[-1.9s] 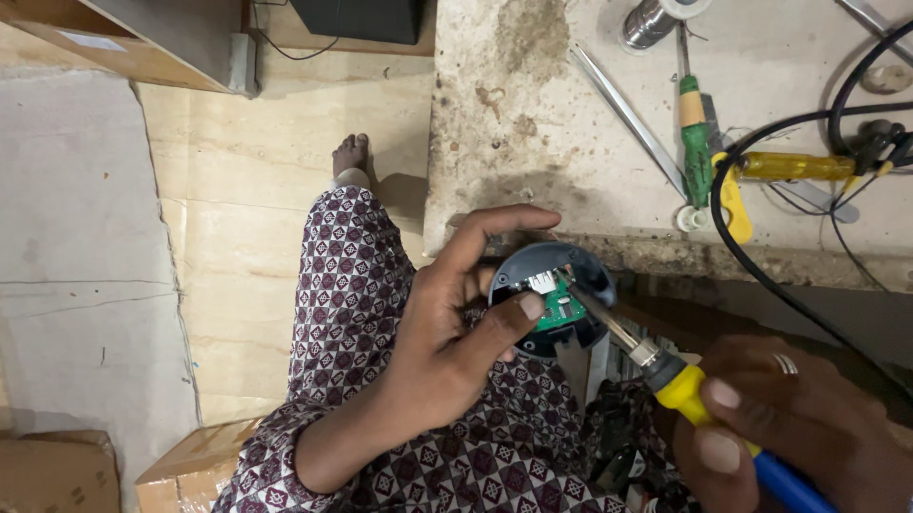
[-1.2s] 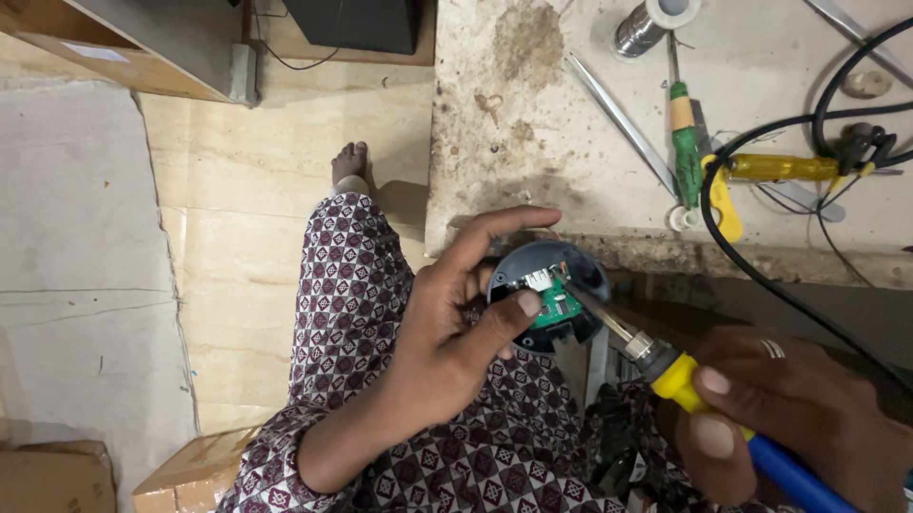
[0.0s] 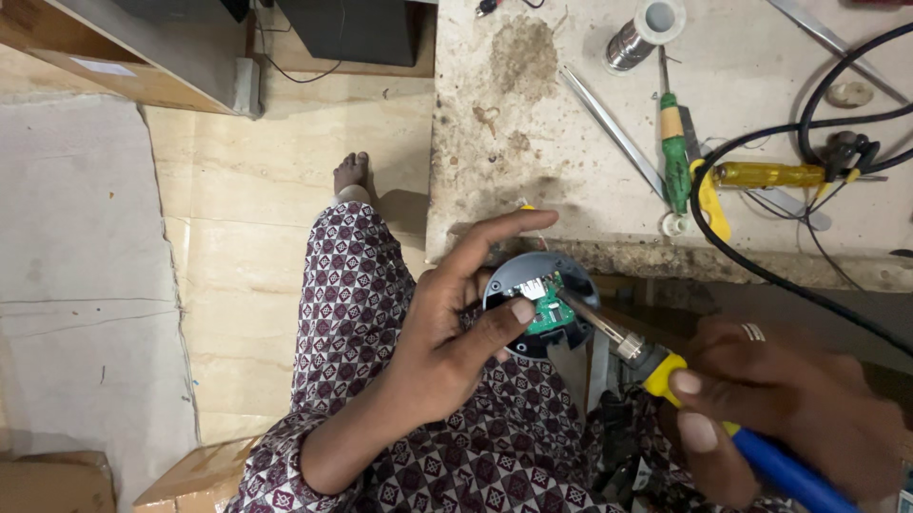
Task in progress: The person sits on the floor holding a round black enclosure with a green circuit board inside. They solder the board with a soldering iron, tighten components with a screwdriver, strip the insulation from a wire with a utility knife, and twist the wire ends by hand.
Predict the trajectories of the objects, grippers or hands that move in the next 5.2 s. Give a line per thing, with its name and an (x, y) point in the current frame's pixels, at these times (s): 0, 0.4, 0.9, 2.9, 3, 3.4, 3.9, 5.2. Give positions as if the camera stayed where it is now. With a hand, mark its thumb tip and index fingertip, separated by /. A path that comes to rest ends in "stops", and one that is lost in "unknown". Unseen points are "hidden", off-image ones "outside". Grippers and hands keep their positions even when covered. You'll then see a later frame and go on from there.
round black enclosure with green circuit board: (541, 304) (544, 304) (542, 288) (414, 308) (421, 314) (447, 342) (397, 376) (443, 393)
short wire with yellow connector: (529, 208) (546, 239) hidden hidden hidden hidden (514, 362) (488, 424)
left hand: (535, 297)/(544, 219) (540, 301)/(547, 217) (532, 289)/(548, 224) (396, 316)/(417, 252) (405, 318)/(428, 258) (408, 367)/(443, 300) (383, 386)/(410, 311) (423, 418)/(433, 370)
right hand: (679, 401)/(677, 375) (691, 408)/(679, 370) (812, 356)/outside unknown

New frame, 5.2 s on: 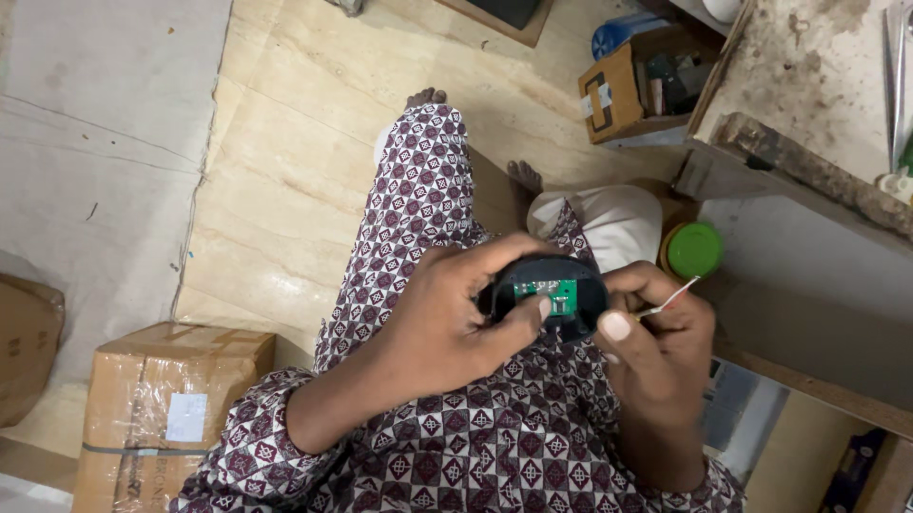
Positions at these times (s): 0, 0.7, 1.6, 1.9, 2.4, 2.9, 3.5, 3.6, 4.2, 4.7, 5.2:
round black enclosure with green circuit board: (548, 298) (472, 270) (461, 264) (484, 268) (498, 310) (487, 320) (484, 304) stops
short wire with yellow connector: (656, 309) (758, 268) (844, 143) stops
green-handled screwdriver: (907, 157) (907, 157) (907, 157) (907, 157) (907, 157) (907, 157) (907, 157) outside outside outside outside
left hand: (536, 309)/(563, 268) (479, 279)/(487, 256) (463, 269)/(489, 237) (485, 274)/(505, 237) (510, 292)/(523, 285) (498, 291)/(507, 294) (499, 273)/(511, 280) stops
right hand: (611, 314)/(597, 294) (656, 250)/(653, 238) (875, 85)/(882, 65) outside/(908, 81) (568, 306)/(570, 297) (522, 302)/(524, 287) (859, 145)/(892, 134) (851, 127)/(884, 113) outside (890, 191)/outside outside

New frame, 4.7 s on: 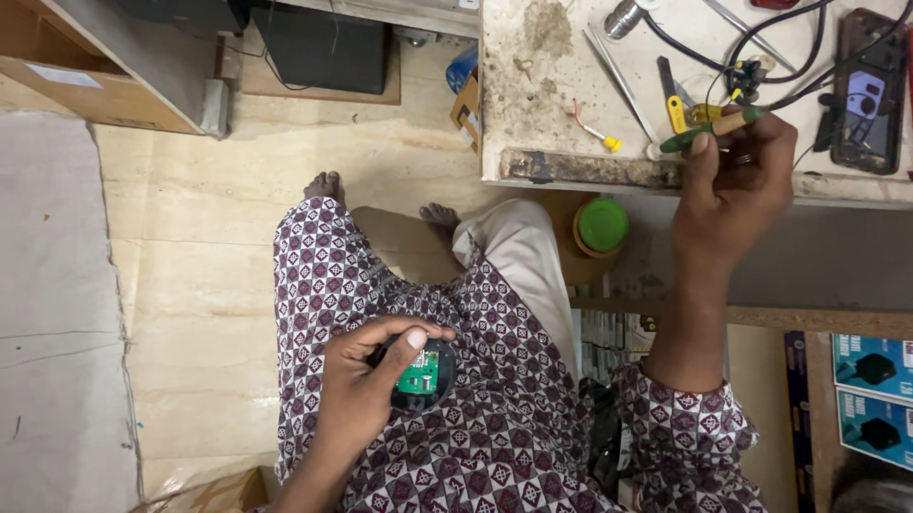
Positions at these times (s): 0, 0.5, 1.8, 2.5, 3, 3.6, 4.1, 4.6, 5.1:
round black enclosure with green circuit board: (418, 370) (421, 370) (435, 362) (433, 359) (417, 325) (419, 329) stops
green-handled screwdriver: (725, 125) (735, 105) (498, 346) (508, 351) (497, 356) (469, 356) (461, 354) stops
left hand: (420, 334)/(436, 333) (422, 332)/(439, 331) (433, 325)/(450, 322) (427, 335)/(444, 309) (413, 337)/(400, 273) (418, 337)/(409, 281) (415, 341)/(411, 287) stops
right hand: (707, 134)/(730, 129) (716, 118)/(725, 117) (532, 347)/(533, 325) (543, 342)/(545, 326) (538, 348)/(545, 334) (512, 352)/(519, 335) (501, 351)/(506, 334) stops

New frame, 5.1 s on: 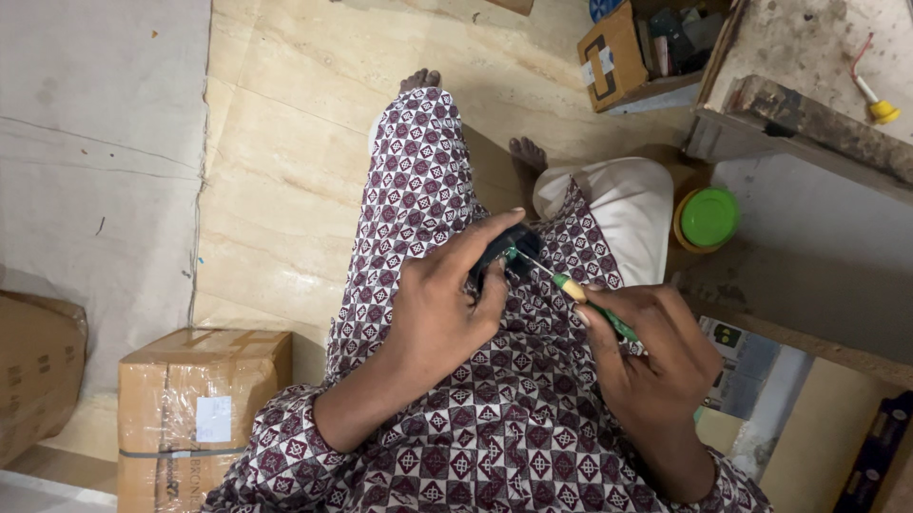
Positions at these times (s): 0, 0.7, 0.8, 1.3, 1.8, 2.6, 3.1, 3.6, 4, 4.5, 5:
round black enclosure with green circuit board: (506, 256) (507, 256) (506, 256) (451, 256) (434, 252) (440, 250) (439, 250) (436, 253) (433, 253) (423, 253) (428, 243)
green-handled screwdriver: (578, 294) (576, 293) (576, 293) (501, 271) (468, 255) (473, 234) (473, 233) (472, 236) (464, 243) (648, 224) outside
left hand: (496, 265)/(515, 211) (497, 263)/(514, 208) (495, 264)/(513, 210) (444, 263)/(453, 215) (440, 250)/(445, 213) (439, 252)/(444, 213) (437, 255)/(443, 216) (435, 254)/(441, 215) (433, 253)/(443, 218) (425, 255)/(430, 217) (435, 246)/(438, 218)
right hand: (584, 303)/(598, 289) (581, 304)/(595, 287) (580, 304)/(594, 288) (503, 281)/(506, 266) (466, 265)/(475, 255) (461, 243)/(474, 227) (453, 245)/(472, 234) (458, 245)/(473, 239) (460, 248)/(460, 235) (465, 247)/(453, 231) outside

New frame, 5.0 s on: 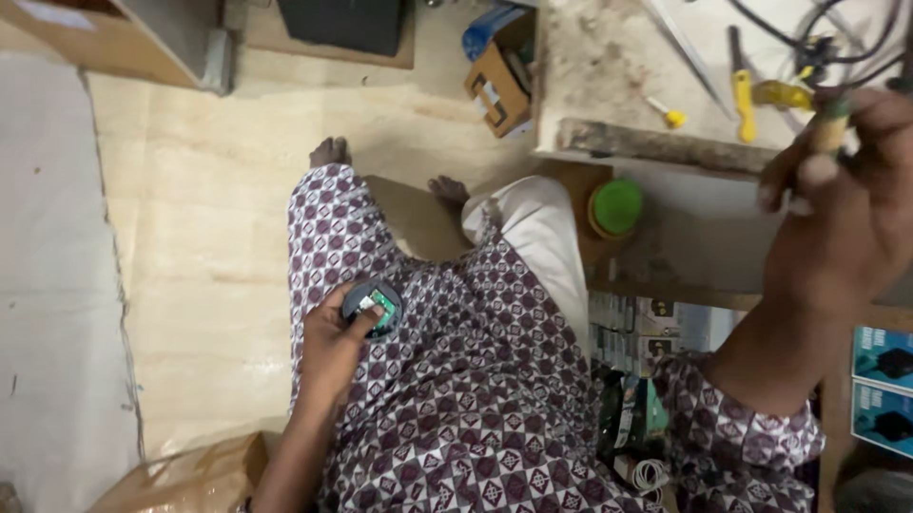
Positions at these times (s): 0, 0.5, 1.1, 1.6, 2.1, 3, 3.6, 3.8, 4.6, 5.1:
round black enclosure with green circuit board: (372, 308) (410, 310) (410, 293) (408, 296) (396, 293) (369, 294) (400, 291) (411, 288) (410, 285) (426, 292)
green-handled screwdriver: (829, 134) (807, 120) (694, 137) (776, 113) (831, 143) (804, 149) (645, 72) (698, 42) (790, 9) (664, 21)
yellow-handled screwdriver: (785, 94) (785, 94) (785, 94) (785, 94) (785, 94) (729, 122) (787, 124) hidden hidden hidden
left hand: (380, 308)/(375, 281) (415, 308)/(418, 290) (412, 281)/(418, 271) (411, 286)/(409, 281) (392, 281)/(390, 270) (368, 285)/(362, 269) (400, 279)/(396, 264) (411, 277)/(406, 271) (408, 279)/(400, 264) (418, 300)/(401, 233)
right hand: (802, 170)/(819, 133) (773, 121)/(795, 112) (660, 136)/(679, 111) (718, 86)/(733, 83) (757, 125)/(769, 116) (744, 155)/(790, 131) (622, 81)/outside (678, 31)/outside (726, 4)/outside (647, 30)/(661, 14)

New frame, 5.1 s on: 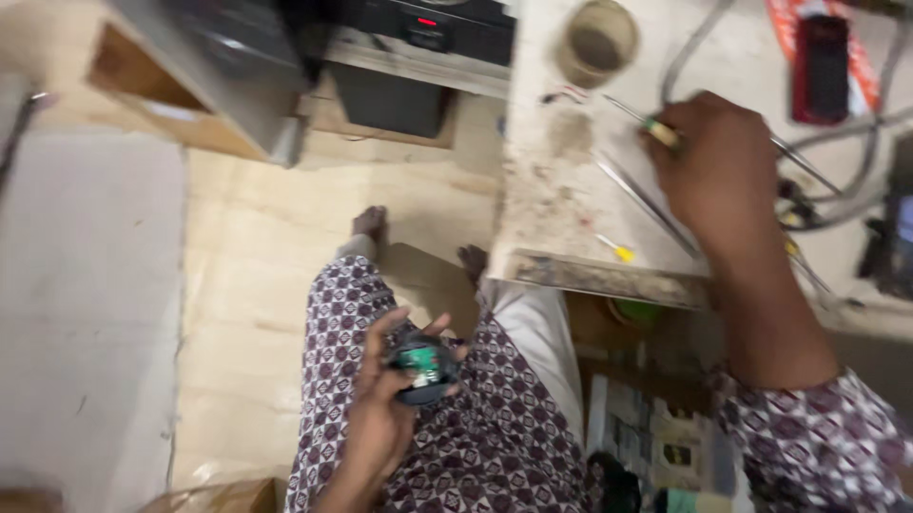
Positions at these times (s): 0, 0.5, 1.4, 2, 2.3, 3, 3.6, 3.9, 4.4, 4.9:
round black enclosure with green circuit board: (422, 369) (453, 361) (420, 369) (394, 370) (392, 374) (391, 375) (393, 384) (393, 381) (370, 396) (364, 396)
green-handled screwdriver: (663, 134) (588, 206) (472, 317) (467, 328) (464, 342) (469, 340) (480, 335) (492, 342) (438, 396) (410, 405)
left hand: (413, 376)/(407, 310) (454, 336)/(461, 337) (413, 337)/(424, 337) (395, 341)/(405, 338) (394, 347)/(404, 345) (401, 351)/(408, 344) (392, 355)/(408, 354) (371, 354)/(395, 341) (337, 375)/(376, 350) (322, 376)/(367, 357)
right hand: (647, 142)/(661, 128) (550, 210)/(553, 202) (451, 321)/(423, 300) (451, 315)/(443, 304) (453, 330)/(450, 322) (469, 345)/(465, 328) (481, 339)/(480, 324) (489, 344)/(491, 330) (441, 397)/(438, 384) (410, 404)/(408, 394)

